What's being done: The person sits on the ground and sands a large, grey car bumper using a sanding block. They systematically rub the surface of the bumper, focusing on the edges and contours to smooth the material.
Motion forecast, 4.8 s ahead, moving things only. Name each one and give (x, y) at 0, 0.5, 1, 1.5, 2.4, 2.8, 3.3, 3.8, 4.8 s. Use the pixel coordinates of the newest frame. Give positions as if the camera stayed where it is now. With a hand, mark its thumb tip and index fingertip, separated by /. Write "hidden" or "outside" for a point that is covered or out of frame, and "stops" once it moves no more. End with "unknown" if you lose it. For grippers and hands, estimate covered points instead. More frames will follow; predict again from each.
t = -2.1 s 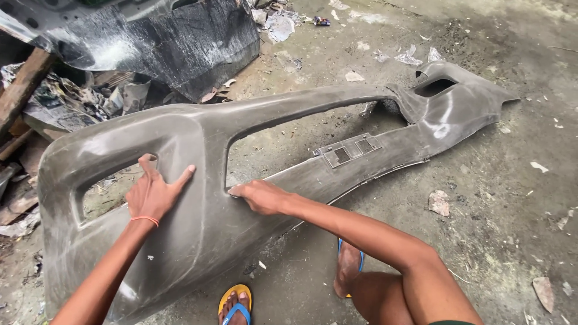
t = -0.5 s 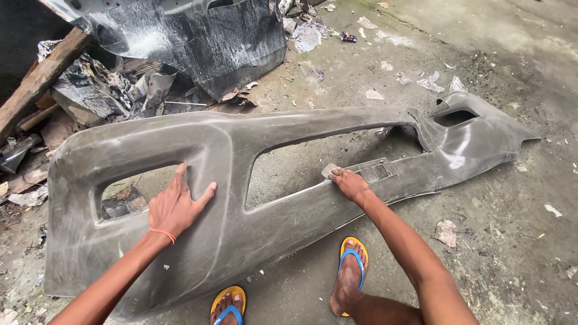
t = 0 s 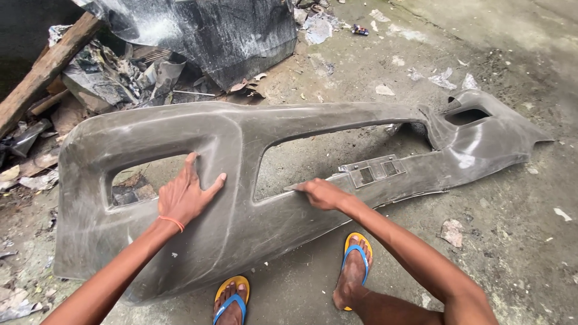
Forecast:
small grey sanding block: (293, 188) (326, 175) (259, 198) (289, 179) (259, 161) (258, 192) (290, 190) (289, 147) (258, 195)
right hand: (313, 194)/(297, 192) (337, 188)/(324, 182) (270, 210)/(263, 212) (294, 189)/(283, 187) (259, 185)/(251, 163) (276, 208)/(253, 196) (314, 199)/(286, 193) (289, 157)/(288, 143) (274, 206)/(256, 200)

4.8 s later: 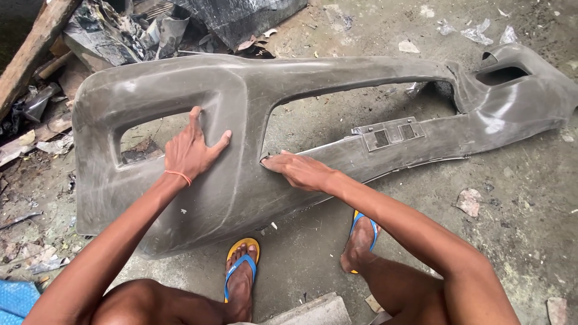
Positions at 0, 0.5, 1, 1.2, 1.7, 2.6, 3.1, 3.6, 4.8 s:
small grey sanding block: (266, 160) (274, 160) (316, 149) (340, 139) (360, 132) (279, 188) (359, 155) (316, 183) (313, 184)
right hand: (282, 171)/(263, 165) (295, 167)/(276, 163) (342, 163)/(315, 151) (363, 151)/(344, 145) (369, 149)/(359, 134) (301, 202)/(282, 187) (360, 169)/(363, 156) (305, 175)/(314, 191) (330, 193)/(312, 182)

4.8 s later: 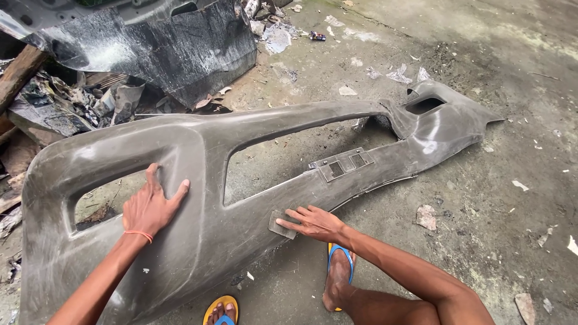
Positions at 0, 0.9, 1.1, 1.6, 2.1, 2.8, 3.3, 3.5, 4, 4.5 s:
small grey sanding block: (283, 224) (276, 226) (283, 201) (283, 179) (269, 190) (306, 174) (233, 204) (247, 218) (314, 187) (301, 187)
right hand: (300, 230)/(281, 222) (292, 231)/(272, 222) (296, 211)/(280, 199) (291, 195)/(278, 185) (279, 198)/(265, 190) (314, 183)/(306, 180) (240, 222)/(228, 210) (255, 229)/(239, 221) (319, 201)/(307, 185) (308, 201)/(298, 187)

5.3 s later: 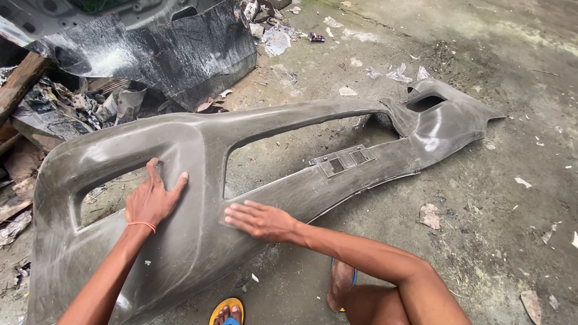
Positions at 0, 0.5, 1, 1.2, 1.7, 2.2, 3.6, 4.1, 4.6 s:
small grey sanding block: (229, 217) (265, 183) (305, 173) (269, 184) (221, 222) (231, 208) (248, 208) (297, 170) (219, 232)
right hand: (249, 226)/(227, 220) (278, 194)/(264, 185) (310, 193)/(299, 181) (285, 203)/(268, 187) (239, 230)/(217, 225) (249, 219)/(230, 211) (266, 217)/(246, 209) (301, 189)/(294, 175) (241, 248)/(213, 228)

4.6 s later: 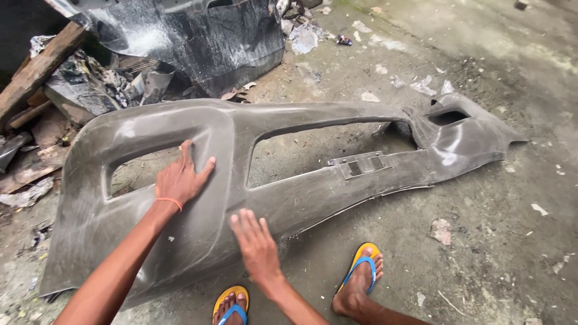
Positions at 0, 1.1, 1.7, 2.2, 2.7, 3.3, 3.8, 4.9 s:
small grey sanding block: (242, 219) (281, 220) (337, 218) (306, 225) (292, 222) (340, 215) (328, 216) (313, 211)
right hand: (261, 239)/(237, 215) (288, 236)/(273, 218) (336, 222)/(343, 211) (301, 235)/(309, 215) (289, 239)/(292, 219) (338, 217)/(347, 206) (327, 219)/(334, 206) (310, 217)/(317, 202)

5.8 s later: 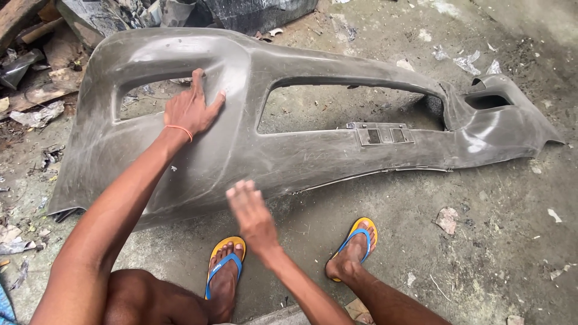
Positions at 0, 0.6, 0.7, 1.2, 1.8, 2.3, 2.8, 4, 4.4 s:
small grey sanding block: (240, 190) (365, 159) (357, 158) (271, 145) (279, 137) (321, 138) (351, 120) (334, 157) (411, 156)
large grey car bumper: (312, 147) (309, 148) (309, 150) (312, 149) (305, 150) (303, 158) (307, 158) (304, 146) (302, 148)
left hand: (224, 96)/(205, 79) (223, 101)/(203, 82) (223, 100)/(203, 82) (224, 97)/(201, 80) (210, 96)/(182, 73) (211, 109)/(189, 87) (211, 113)/(187, 91) (207, 91)/(185, 74) (207, 94)/(185, 77)
right hand: (254, 209)/(232, 191) (358, 174)/(360, 155) (351, 171)/(351, 153) (292, 168)/(264, 145) (289, 158)/(276, 140) (330, 151)/(316, 142) (365, 135)/(350, 118) (347, 173)/(328, 160) (404, 171)/(406, 153)

